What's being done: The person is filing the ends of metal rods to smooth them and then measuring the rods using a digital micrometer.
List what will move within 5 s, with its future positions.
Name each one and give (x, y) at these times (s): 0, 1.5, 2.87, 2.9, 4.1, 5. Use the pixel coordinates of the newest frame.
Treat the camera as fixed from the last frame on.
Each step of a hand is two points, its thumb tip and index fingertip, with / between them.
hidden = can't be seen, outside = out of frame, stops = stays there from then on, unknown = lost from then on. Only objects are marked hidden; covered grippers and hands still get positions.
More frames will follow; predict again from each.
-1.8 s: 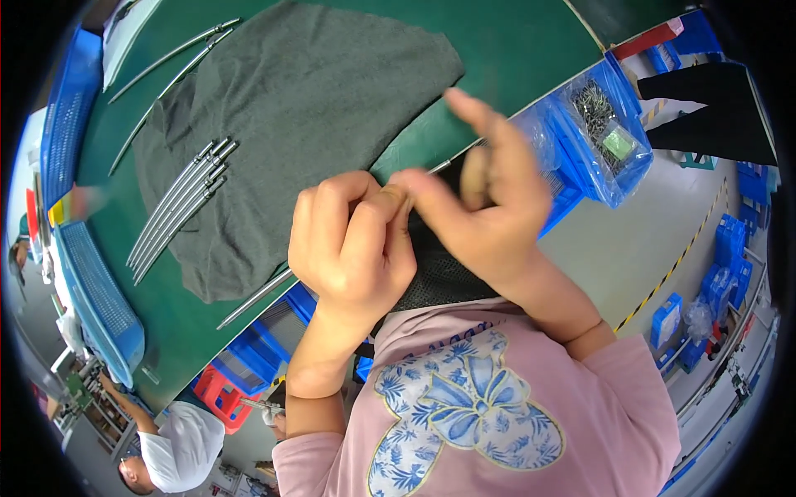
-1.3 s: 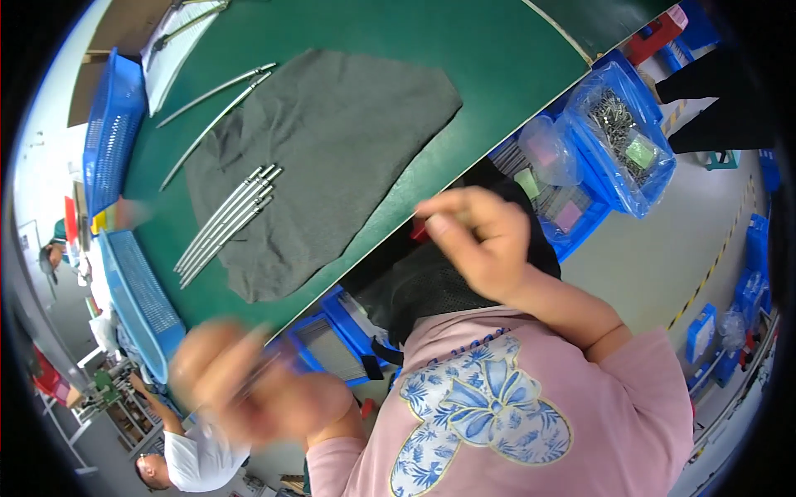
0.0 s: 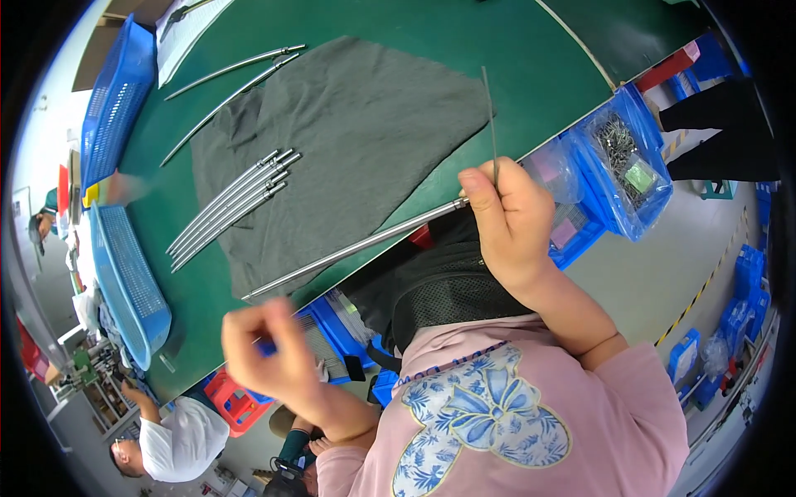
long steel rod with collar: (361, 246) (331, 266) stops
flat metal hand file: (493, 137) (466, 202) (471, 208) (474, 210) (474, 205) (467, 197)
left hand: (290, 291)/(285, 301) (439, 210)/(441, 203) (440, 212)/(441, 203) (440, 211)/(442, 203) (443, 210)/(443, 205) (440, 218)/(442, 207)
right hand: (456, 172)/(475, 195) (489, 255)/(469, 209) (478, 235)/(464, 198) (481, 239)/(467, 200) (495, 256)/(474, 208) (475, 233)/(461, 202)

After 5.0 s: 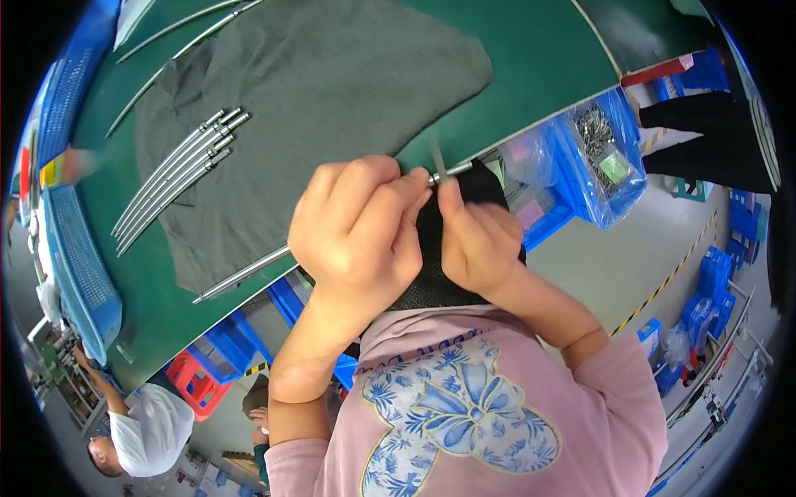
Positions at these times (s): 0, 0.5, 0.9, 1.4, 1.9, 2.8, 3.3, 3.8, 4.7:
flat metal hand file: (442, 171) (474, 80) (465, 97) (526, 106) (473, 132) (438, 179) (434, 158) stops
left hand: (410, 193)/(415, 181) (412, 187)/(410, 181) (413, 185)/(409, 181) (412, 185)/(411, 174) (401, 192)/(399, 186) (405, 186)/(407, 177) (412, 182)/(410, 185) (413, 181)/(410, 187) (411, 180)/(410, 180)
right hand: (447, 211)/(435, 177) (459, 123)/(465, 107) (454, 137)/(461, 138) (491, 148)/(499, 106) (454, 178)/(461, 160) (465, 235)/(447, 196) (484, 234)/(454, 182) (478, 233)/(448, 180) (457, 218)/(442, 177)

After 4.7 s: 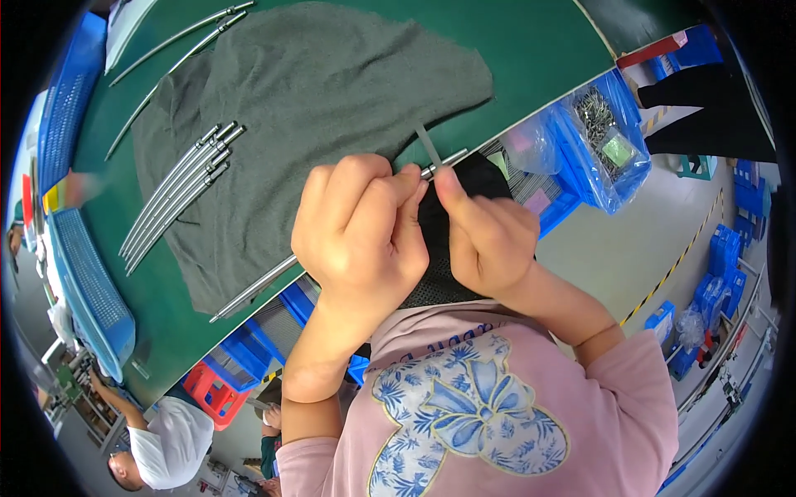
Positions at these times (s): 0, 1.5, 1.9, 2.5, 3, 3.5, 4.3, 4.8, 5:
long steel rod with collar: (290, 262) (289, 260) (290, 262) (287, 261) (290, 259) (266, 282) (262, 289) (190, 339) (194, 352)
flat metal hand file: (433, 153) (434, 148) (472, 190) (422, 139) (491, 58) (370, 26) stops
dark grey cloth: (298, 118) (298, 118) (298, 118) (275, 134) (291, 120) (275, 145) stops
left hand: (411, 180)/(409, 180) (410, 181)/(408, 182) (410, 184)/(408, 179) (408, 182)/(404, 180) (405, 182)/(403, 176) (389, 213)/(378, 206) (341, 258)/(366, 241) (204, 321)/(208, 296) (213, 337)/(214, 310)
right hand: (461, 215)/(442, 175) (455, 206)/(438, 168) (482, 213)/(472, 178) (433, 167)/(436, 156) (475, 88)/(485, 61) (404, 196)/(428, 181) (481, 179)/(500, 160) outside outside

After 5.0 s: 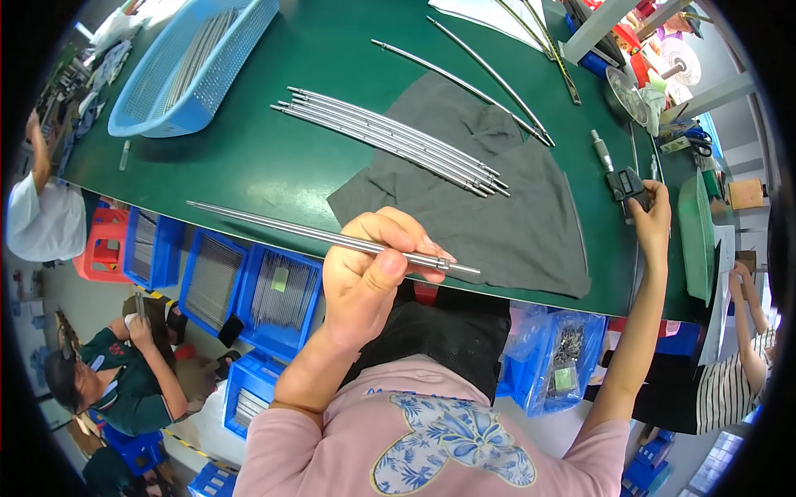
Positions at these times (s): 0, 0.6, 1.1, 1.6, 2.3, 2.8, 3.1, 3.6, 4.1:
long steel rod with collar: (326, 236) (314, 262) (380, 262) (397, 266) (398, 266) (400, 266) (400, 263) (399, 267) (362, 245)
digital micrometer: (621, 184) (614, 185) (579, 283) (544, 283) (549, 286) (541, 285) (544, 285) (554, 288) (610, 248)
left hand: (394, 254)/(404, 241) (410, 284)/(417, 279) (447, 303)/(455, 295) (456, 309)/(459, 304) (454, 308)/(456, 303) (439, 302)/(439, 296) (447, 303)/(446, 296) (438, 303)/(436, 296) (436, 284)/(442, 281)
right hand: (631, 199)/(639, 182) (614, 163)/(622, 174) (618, 262)/(557, 254) (588, 218)/(520, 258) (592, 219)/(507, 264) (580, 216)/(484, 258) (573, 219)/(497, 257) (577, 212)/(490, 260) (644, 206)/(590, 208)

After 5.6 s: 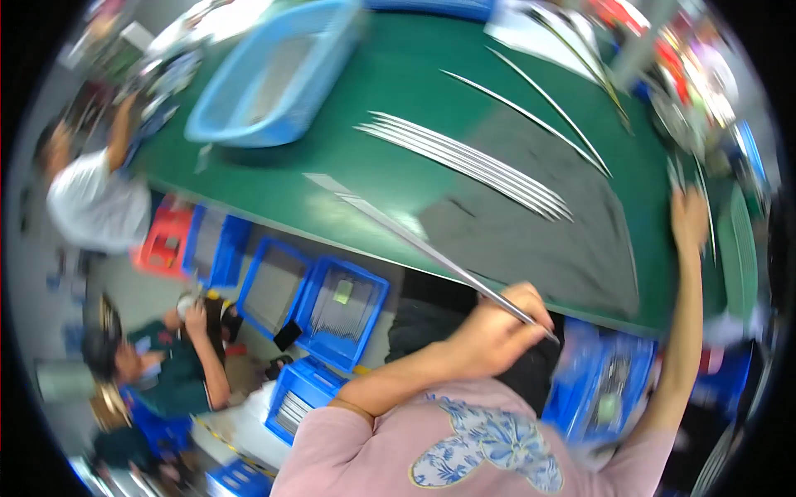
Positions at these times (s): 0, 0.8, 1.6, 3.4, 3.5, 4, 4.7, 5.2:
long steel rod with collar: (429, 252) (469, 273) (474, 265) (515, 281) (515, 283) stops
flat metal hand file: (629, 248) (629, 248) (618, 244) (611, 302) (608, 303) (603, 306) (603, 310) (603, 313)
digital micrometer: (678, 180) (672, 233) stops
left hand: (536, 331)/(540, 325) (535, 305)/(551, 286) (526, 302)/(550, 285) (566, 301)/(587, 291) (569, 305)/(582, 298) stops
right hand: (673, 183)/(681, 189) (576, 304)/(583, 303) (630, 278)/(634, 272) (580, 354)/(592, 324) (578, 357)/(591, 326) (567, 361)/(589, 325) (561, 371)/(586, 329) (565, 369)/(586, 327)

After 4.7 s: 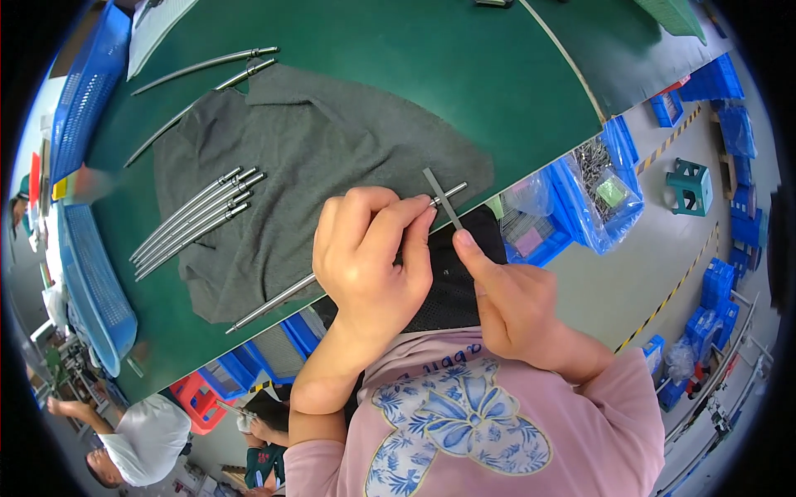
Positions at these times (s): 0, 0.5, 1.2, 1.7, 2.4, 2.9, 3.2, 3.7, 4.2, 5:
flat metal hand file: (448, 206) (452, 213) (435, 187) (473, 218) (466, 221) (465, 219) (471, 228) (476, 231) (461, 220) (458, 220)
right hand: (482, 283)/(459, 230) (484, 278)/(457, 228) (476, 271)/(453, 223) (510, 284)/(487, 246) (507, 288)/(482, 248) (506, 285)/(485, 248) (505, 291)/(485, 256) (503, 290)/(486, 254) (501, 288)/(482, 246) (507, 283)/(477, 236)

